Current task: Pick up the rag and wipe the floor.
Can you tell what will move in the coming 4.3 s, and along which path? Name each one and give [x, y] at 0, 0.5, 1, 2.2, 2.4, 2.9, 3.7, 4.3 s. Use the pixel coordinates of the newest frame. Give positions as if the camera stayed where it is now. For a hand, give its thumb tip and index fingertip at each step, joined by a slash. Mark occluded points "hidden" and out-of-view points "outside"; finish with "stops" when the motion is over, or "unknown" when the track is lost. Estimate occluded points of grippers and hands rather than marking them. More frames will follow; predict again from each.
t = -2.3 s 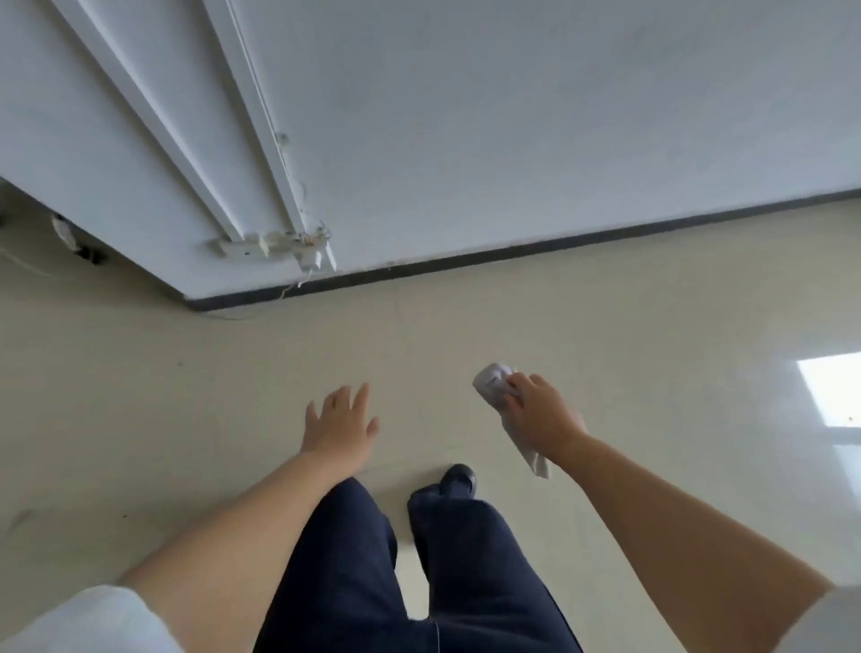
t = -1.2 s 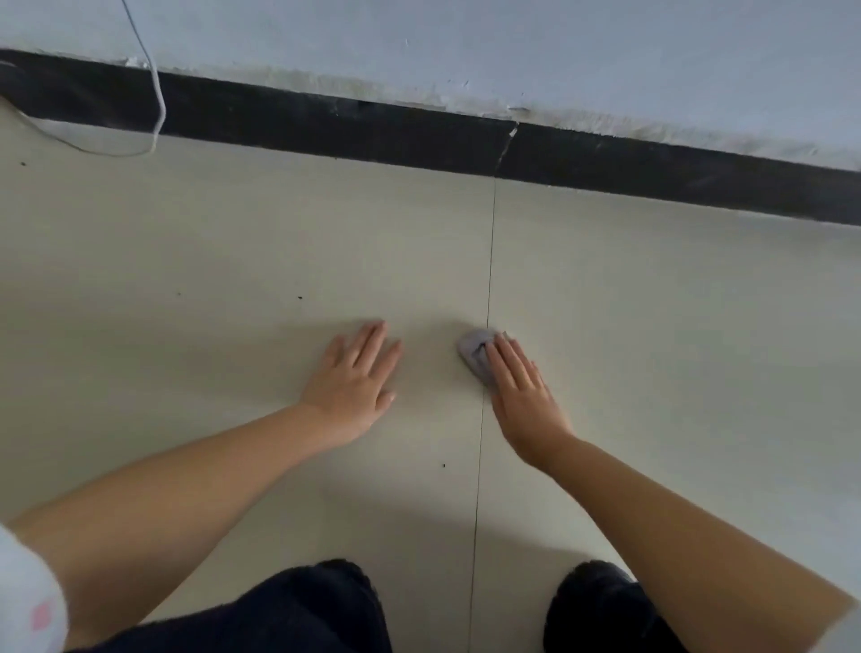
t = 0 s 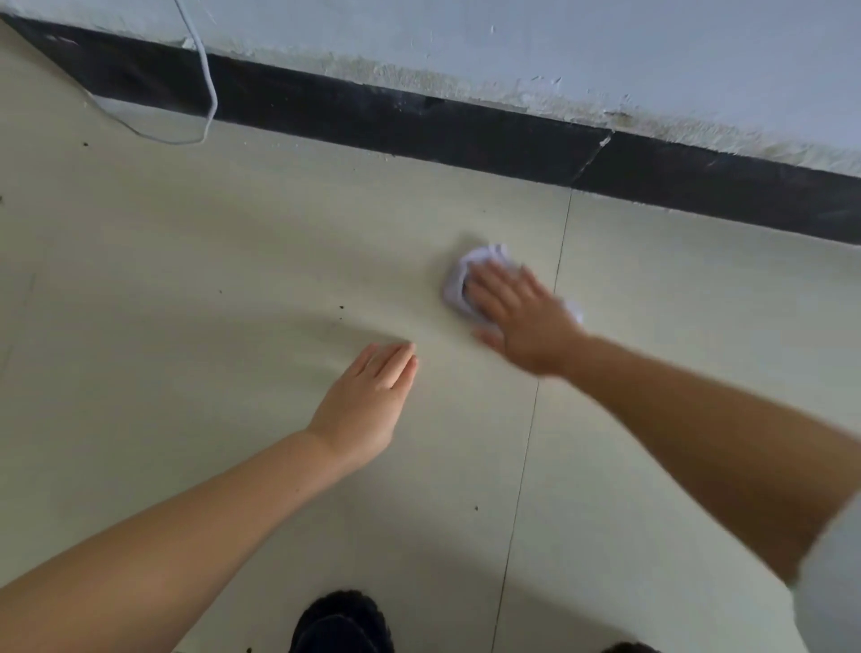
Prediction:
light purple rag: [490, 285] [435, 460] [531, 303] [679, 454] [682, 462] [722, 465] [782, 392] [748, 294]
left hand: [381, 401]/[397, 372] [379, 397]/[395, 376] [385, 375]/[421, 325] [469, 427]/[484, 375] [498, 414]/[501, 364] [484, 434]/[481, 400] [465, 447]/[480, 378] [531, 438]/[485, 378]
right hand: [471, 317]/[478, 287] [441, 518]/[421, 466] [490, 330]/[514, 283] [643, 469]/[670, 429] [634, 449]/[678, 424] [686, 472]/[715, 439] [728, 378]/[772, 364] [719, 298]/[746, 277]

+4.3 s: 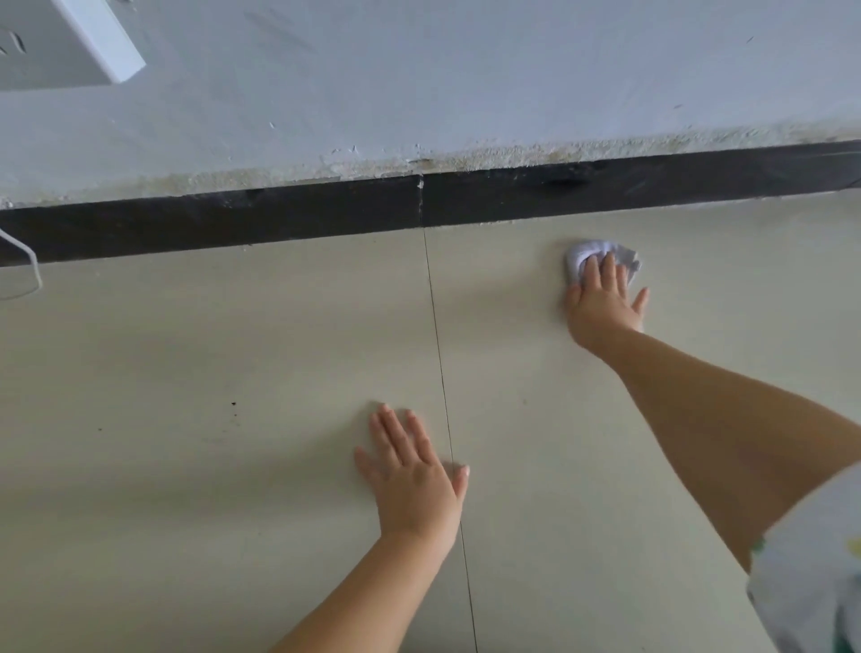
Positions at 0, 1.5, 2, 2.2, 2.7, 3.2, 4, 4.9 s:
light purple rag: [603, 271] [648, 264] outside [747, 236] [776, 263] [669, 307] [656, 325] [668, 447]
left hand: [462, 466]/[404, 422] [570, 418]/[525, 374] [568, 418]/[523, 373] [570, 419]/[525, 374] [566, 416]/[526, 375] [514, 445]/[482, 399] [504, 451]/[472, 418] [547, 469]/[513, 430]
right hand: [580, 281]/[598, 256] [644, 291]/[627, 259] outside [722, 262]/[722, 225] [785, 286]/[781, 247] [688, 339]/[655, 314] [676, 346]/[647, 317] [694, 491]/[668, 439]

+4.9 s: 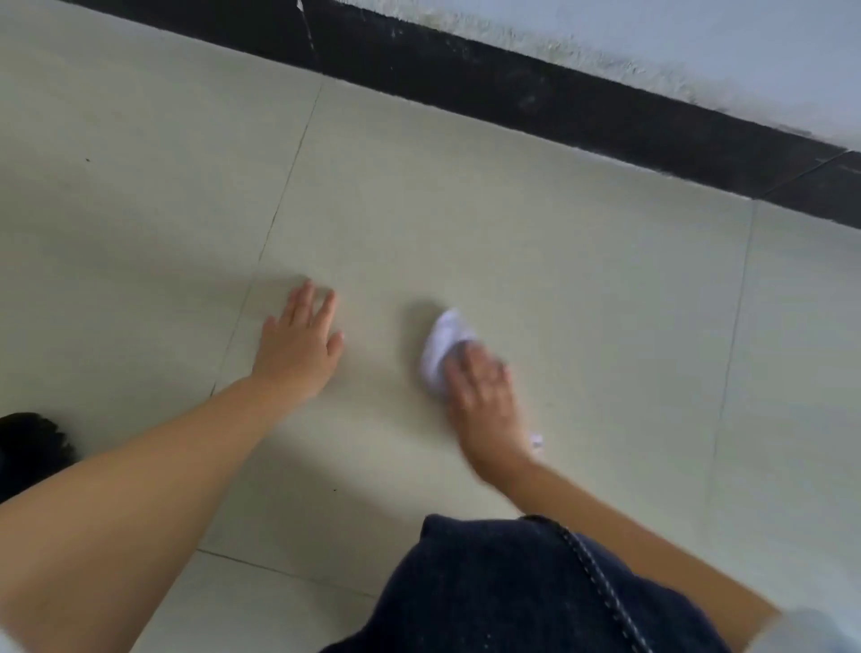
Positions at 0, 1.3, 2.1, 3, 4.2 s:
light purple rag: [457, 361] [390, 247] [306, 419] [446, 206] [678, 424]
left hand: [336, 329]/[326, 289] [340, 315]/[325, 285] [216, 281]/[203, 251] [306, 295]/[292, 255] [500, 351]/[513, 304]
right hand: [464, 407]/[457, 351] [397, 268]/[390, 223] [339, 425]/[312, 425] [451, 238]/[445, 195] [649, 460]/[687, 416]

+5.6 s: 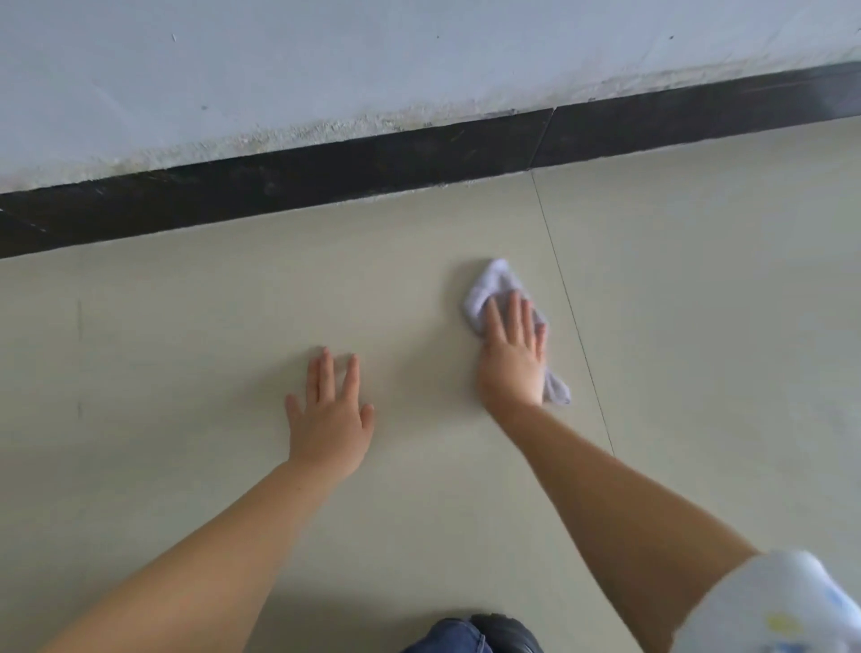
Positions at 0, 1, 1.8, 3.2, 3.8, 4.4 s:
light purple rag: [507, 315] [437, 249] [547, 320] [587, 414] [568, 397] [574, 335]
left hand: [367, 398]/[349, 349] [390, 433]/[330, 370] [464, 360]/[445, 288] [508, 365]/[493, 321] [506, 364]/[495, 317] [519, 367]/[497, 320]
right hand: [498, 345]/[499, 296] [445, 277]/[417, 239] [518, 355]/[537, 314] [587, 440]/[565, 408] [548, 441]/[533, 398] [545, 365]/[538, 321]

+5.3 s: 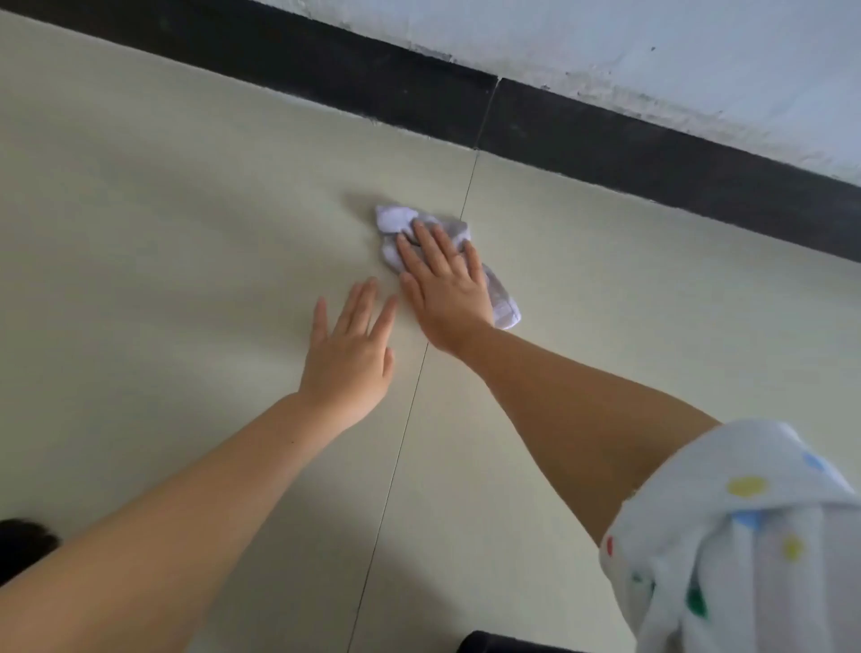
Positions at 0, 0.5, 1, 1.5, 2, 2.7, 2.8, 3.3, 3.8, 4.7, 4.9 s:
light purple rag: [437, 259] [525, 272] [756, 291] [613, 326] [611, 449] [770, 470] [649, 456] [742, 522] [538, 489] outside outside
left hand: [382, 355]/[386, 300] [458, 365]/[440, 298] [455, 369]/[438, 299] [467, 364]/[460, 298] [528, 380]/[532, 336] [536, 343]/[567, 316] [533, 343]/[557, 316] [539, 345]/[555, 313] [634, 354]/[653, 320] [647, 359]/[659, 332] [648, 362]/[658, 332]
right hand: [411, 271]/[410, 230] [488, 286]/[499, 242] [714, 303]/[735, 274] [581, 346]/[584, 299] [567, 481]/[573, 433] [708, 444]/[741, 421] [592, 447]/[616, 416] [690, 505]/[716, 476] [512, 522]/[510, 472] outside outside

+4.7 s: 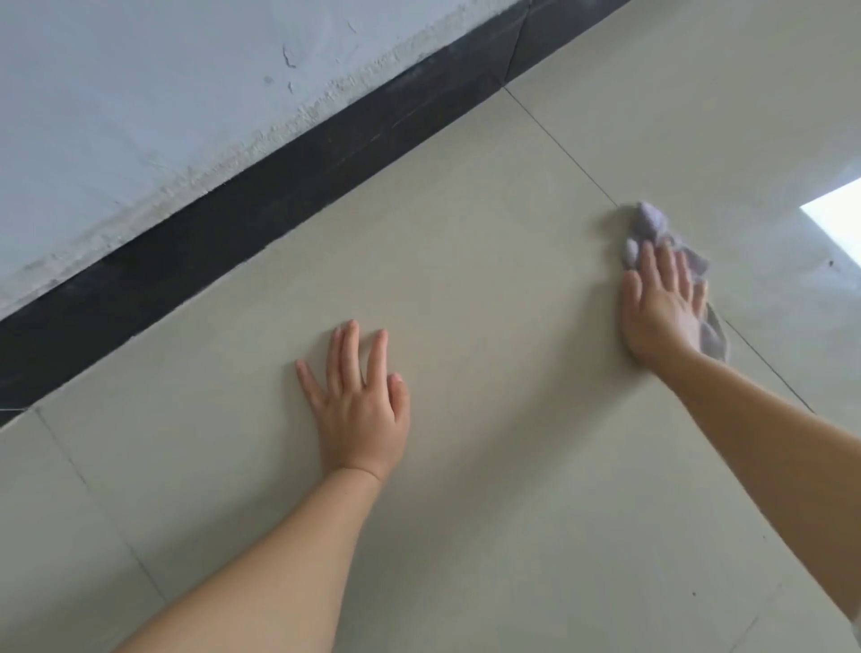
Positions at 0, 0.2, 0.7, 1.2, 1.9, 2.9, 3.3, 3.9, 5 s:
light purple rag: [669, 272] [655, 207] [654, 244] [516, 325] [591, 344] [399, 368] [668, 268] [452, 558] [744, 253]
left hand: [385, 376]/[376, 337] [388, 377]/[376, 336] [392, 373]/[370, 332] [396, 373]/[359, 323] [307, 444]/[287, 401] [314, 446]/[279, 402] [309, 442]/[281, 404] [401, 403]/[379, 342] [591, 390]/[549, 353]
right hand: [630, 273]/[645, 240] [616, 192]/[629, 176] [619, 255]/[623, 218] [486, 359]/[476, 313] [556, 372]/[542, 329] [373, 431]/[358, 383] [626, 279]/[636, 252] [405, 616]/[389, 540] [704, 263]/[701, 232]

